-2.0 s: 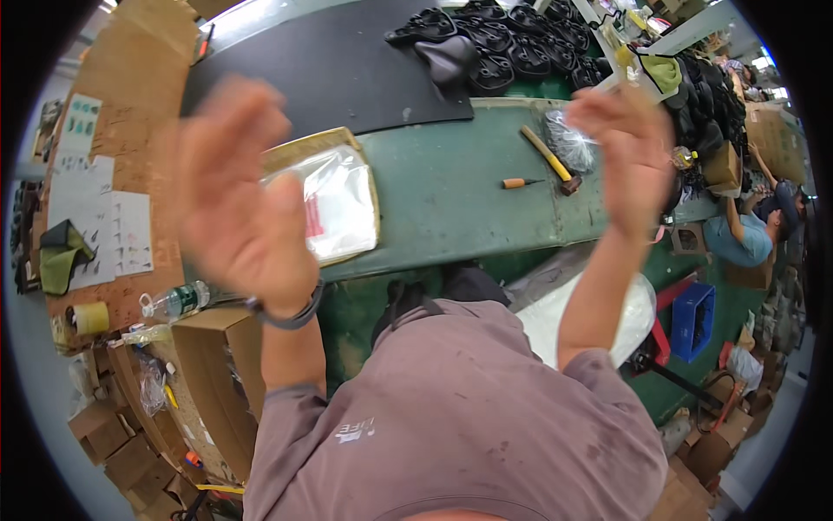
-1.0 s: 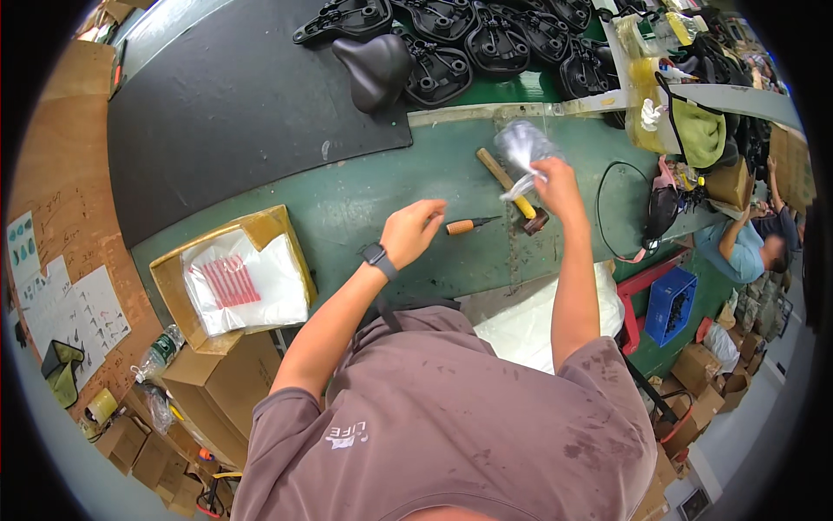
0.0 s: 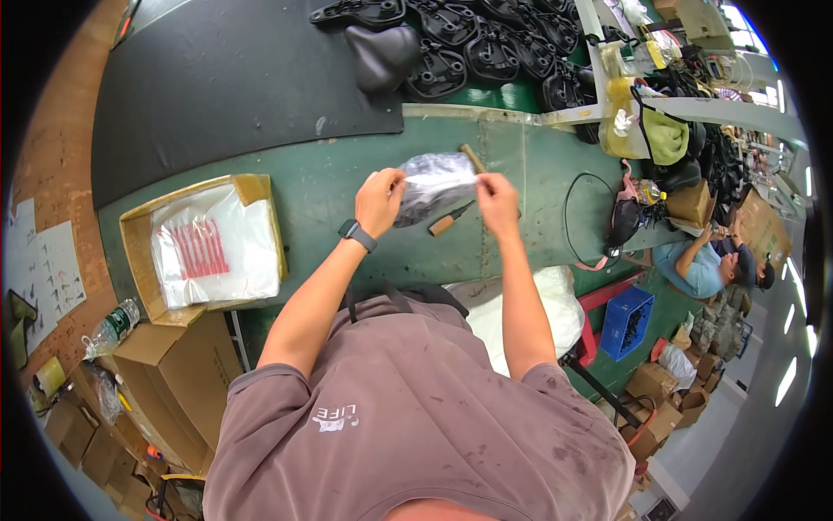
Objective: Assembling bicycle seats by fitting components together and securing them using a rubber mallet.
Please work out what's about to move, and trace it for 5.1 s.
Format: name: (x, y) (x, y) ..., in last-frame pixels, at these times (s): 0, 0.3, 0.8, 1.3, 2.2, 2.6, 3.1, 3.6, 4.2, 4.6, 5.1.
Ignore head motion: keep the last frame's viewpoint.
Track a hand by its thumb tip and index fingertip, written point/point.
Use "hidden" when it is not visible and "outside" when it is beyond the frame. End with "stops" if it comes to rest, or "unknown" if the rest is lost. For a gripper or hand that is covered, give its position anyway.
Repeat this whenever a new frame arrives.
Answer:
clear plastic bag of black parts: (433, 185) (516, 156) (527, 145) (511, 139) (523, 155) (537, 153) (519, 150) (530, 152) (522, 152) stops
wooden-handled awl: (448, 220) (448, 220) (448, 220) (448, 220) (448, 220) (448, 220) (448, 220) (448, 220) (448, 220) (448, 220) (455, 204)
black bicycle seat: (383, 56) (383, 56) (383, 56) (383, 56) (383, 56) (383, 56) (383, 56) (383, 56) (335, 115) (364, 216) (393, 201)
left hand: (407, 182)/(405, 179) (488, 146)/(485, 146) (507, 186)/(487, 184) (521, 150)/(518, 144) (487, 144)/(493, 141) (510, 109)/(513, 112) (514, 162)/(512, 151) (505, 140)/(509, 124) (340, 134)/(302, 121) (335, 229)/(316, 207) (449, 214)/(447, 208)
right hand: (480, 182)/(480, 178) (558, 160)/(556, 159) (491, 189)/(500, 180) (537, 150)/(539, 144) (578, 190)/(573, 189) (537, 163)/(532, 153) (548, 160)/(545, 151) (541, 167)/(544, 149) (501, 174)/(505, 172) (502, 156)/(508, 147) (537, 149)/(533, 148)

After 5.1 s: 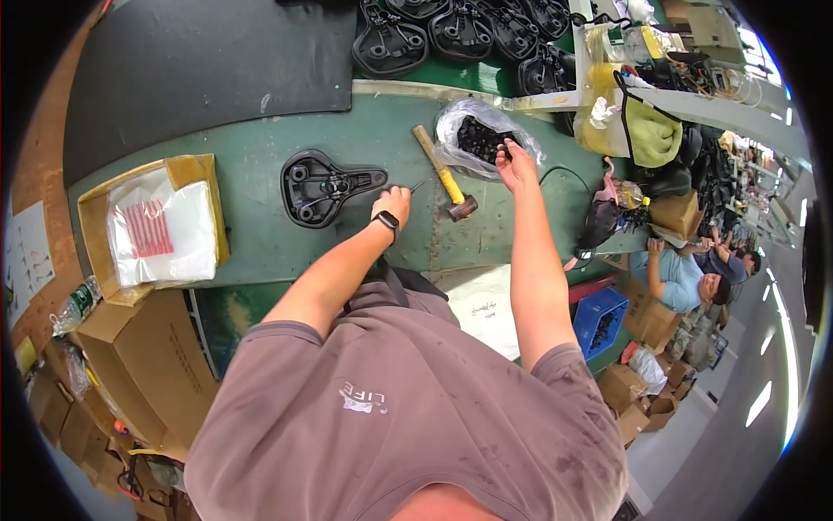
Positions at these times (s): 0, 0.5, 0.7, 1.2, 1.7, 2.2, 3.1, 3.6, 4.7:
yellow-handled mallet: (445, 176) (445, 176) (445, 176) (445, 176) (445, 176) (445, 176) (501, 227) (500, 245) (462, 244)
wooden-handled awl: (409, 191) (540, 192) (651, 75) (688, 69) (638, 75) stops
black bicycle seat: (324, 188) (324, 188) (324, 188) (324, 188) (324, 188) (321, 206) (372, 189) stops
handful of small black plugs: (505, 147) (507, 192) (496, 178) (491, 179) (493, 176) (481, 141) (481, 142) (481, 142) (363, 232)
left hand: (401, 201)/(400, 195) (532, 206)/(528, 190) (642, 81)/(640, 64) (682, 85)/(686, 69) (483, 111)/(481, 84) (384, 259)/(385, 255) (487, 152)/(491, 146) (492, 125)/(488, 131) (365, 221)/(372, 214)
right hand: (507, 140)/(504, 138) (509, 175)/(505, 169) (502, 171)/(496, 166) (496, 173)/(488, 167) (499, 170)/(492, 164) (486, 137)/(487, 131) (498, 240)/(496, 228) (504, 262)/(496, 251) (454, 258)/(462, 245)

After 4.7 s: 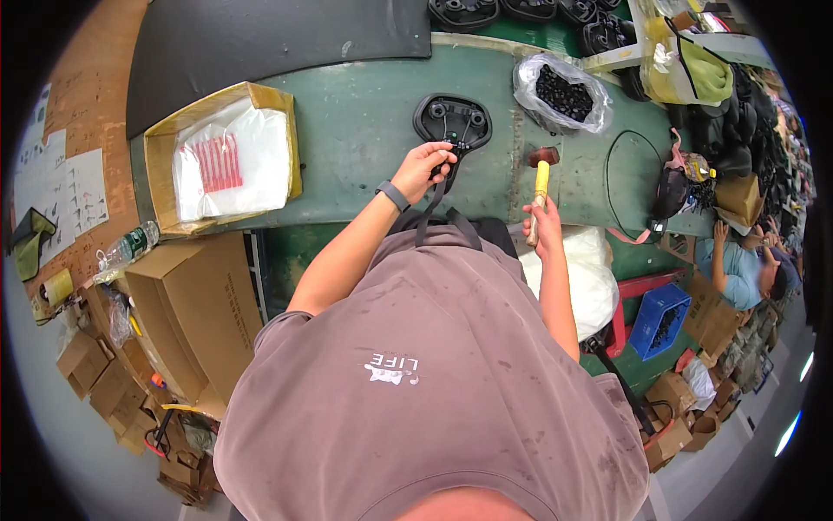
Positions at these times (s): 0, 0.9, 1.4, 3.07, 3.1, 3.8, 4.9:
yellow-handled mallet: (540, 186) (516, 165) (510, 151) (463, 130) (470, 129) (518, 78) (534, 170)
black bicycle seat: (452, 128) (452, 128) (452, 128) (452, 128) (452, 128) (283, 30) (230, 28)
black bicycle seat: (462, 10) (462, 10) (462, 10) (462, 10) (462, 10) (462, 10) (464, 108)
handful of small black plugs: (442, 163) (446, 139) (448, 126) hidden hidden hidden (435, 134)
left hand: (445, 151)/(452, 146) (475, 116)/(478, 112) (452, 109)/(459, 107) (408, 133)/(414, 128) (413, 136)/(417, 130) (297, 34)/(296, 31) (444, 118)/(452, 118)
right hand: (532, 202)/(538, 192) (506, 203)/(520, 182) (495, 189)/(519, 165) (472, 172)/(482, 139) (476, 170)/(487, 138) (511, 107)/(528, 88) (528, 197)/(538, 182)

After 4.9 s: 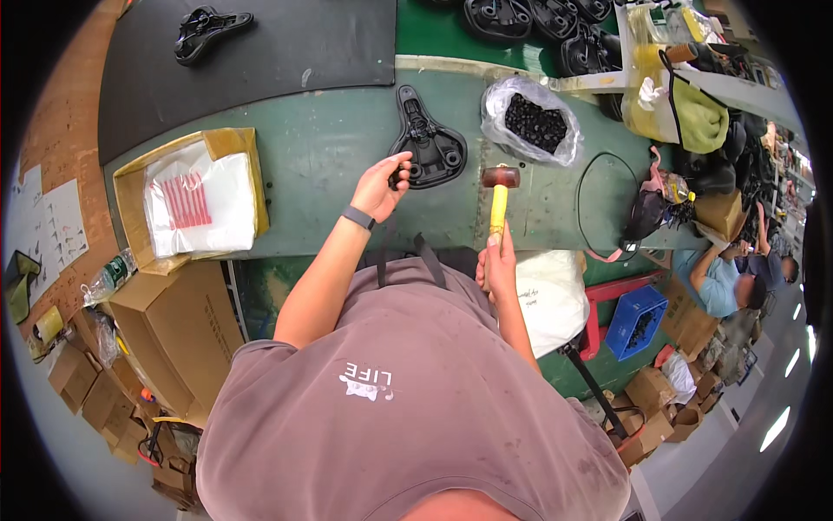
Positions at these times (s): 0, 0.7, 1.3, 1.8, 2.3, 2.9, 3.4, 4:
yellow-handled mallet: (498, 208) (503, 202) (483, 179) (472, 193) (458, 188) (492, 170) outside (456, 152)
black bicycle seat: (427, 143) (420, 145) (420, 145) (420, 145) (420, 145) (428, 144) (260, 35) (245, 45)
black bicycle seat: (497, 17) (497, 17) (497, 17) (497, 17) (497, 17) (497, 17) (476, 23) (445, 159)
handful of small black plugs: (396, 176) (401, 184) (406, 190) hidden hidden hidden hidden hidden
left hand: (405, 158)/(413, 157) (451, 155)/(454, 148) (406, 179)/(401, 163) (415, 167)/(415, 158) (419, 169)/(417, 156) (424, 155)/(419, 158) (264, 42)/(268, 37) (422, 13)/(419, 12)
right hand: (490, 238)/(502, 219) (492, 237)/(507, 214) (486, 220)/(499, 190) (473, 237)/(486, 207) (456, 233)/(472, 198) (473, 209)/(496, 182) (459, 13)/(468, 14) (435, 185)/(444, 174)

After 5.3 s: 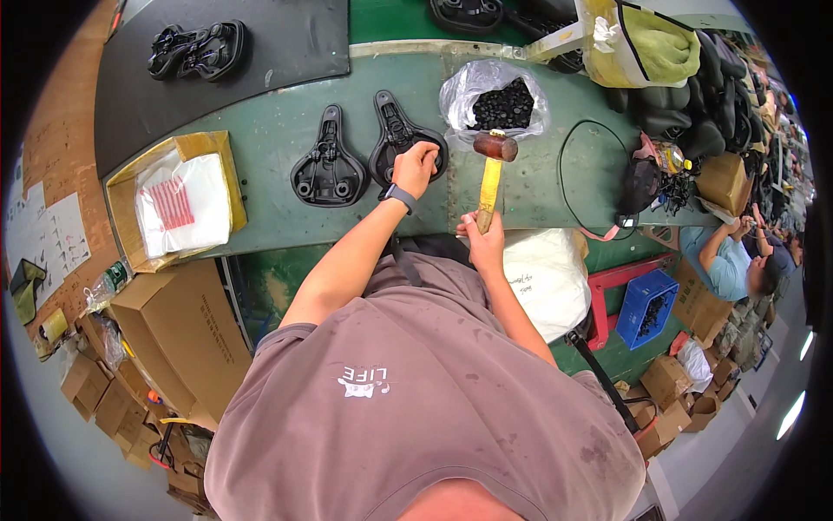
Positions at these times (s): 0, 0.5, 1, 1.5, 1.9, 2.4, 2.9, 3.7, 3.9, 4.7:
yellow-handled mallet: (491, 181) (471, 188) (471, 184) (448, 185) (437, 189) (428, 195) (425, 179) (369, 170) (375, 183) (361, 211)
left hand: (435, 152)/(436, 149) (423, 151)/(422, 147) (385, 178)/(389, 172) (395, 173)/(404, 166) (396, 173)/(401, 166) (397, 174)/(404, 162) (314, 172)/(305, 165) (306, 180)/(313, 177) (321, 170)/(328, 166) (299, 181)/(304, 170)
right hand: (468, 214)/(474, 215) (467, 223)/(480, 201) (470, 222)/(482, 198) (453, 224)/(461, 199) (437, 229)/(448, 202) (427, 233)/(439, 208) (406, 217)/(421, 204) (353, 211)/(365, 209) (355, 220)/(367, 219) (349, 238)/(367, 220)

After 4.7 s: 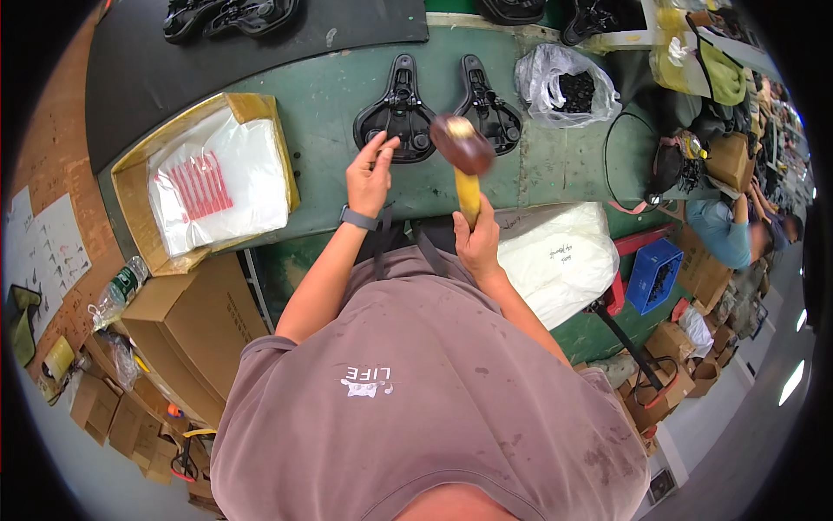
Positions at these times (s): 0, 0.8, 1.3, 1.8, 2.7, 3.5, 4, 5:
yellow-handled mallet: (466, 182) (424, 163) (426, 159) (423, 163) (489, 99) outside outside (519, 139)
black bicycle seat: (485, 113) (485, 113) (485, 113) (485, 113) (482, 112) outside stops
black bicycle seat: (397, 119) (397, 119) (397, 119) (397, 119) (401, 126) (217, 60) stops
black bicycle seat: (512, 9) (512, 9) (512, 9) (512, 9) (512, 9) (512, 9) (457, 1) (347, 152)
black bicycle seat: hidden (566, 1) (566, 1) (566, 1) (566, 1) (566, 1) outside (434, 130)
left hand: (387, 150)/(390, 138) (377, 149)/(383, 134) (381, 146)/(385, 140) (384, 145)/(384, 141) (396, 124)/(392, 133) (487, 12)/outside (452, 8)/(443, 9) (416, 138)/(422, 140)
right hand: (454, 212)/(473, 192) (426, 202)/(439, 178) (427, 198)/(439, 173) (428, 203)/(438, 179) (473, 126)/(482, 120) outside outside (496, 168)/(500, 164)

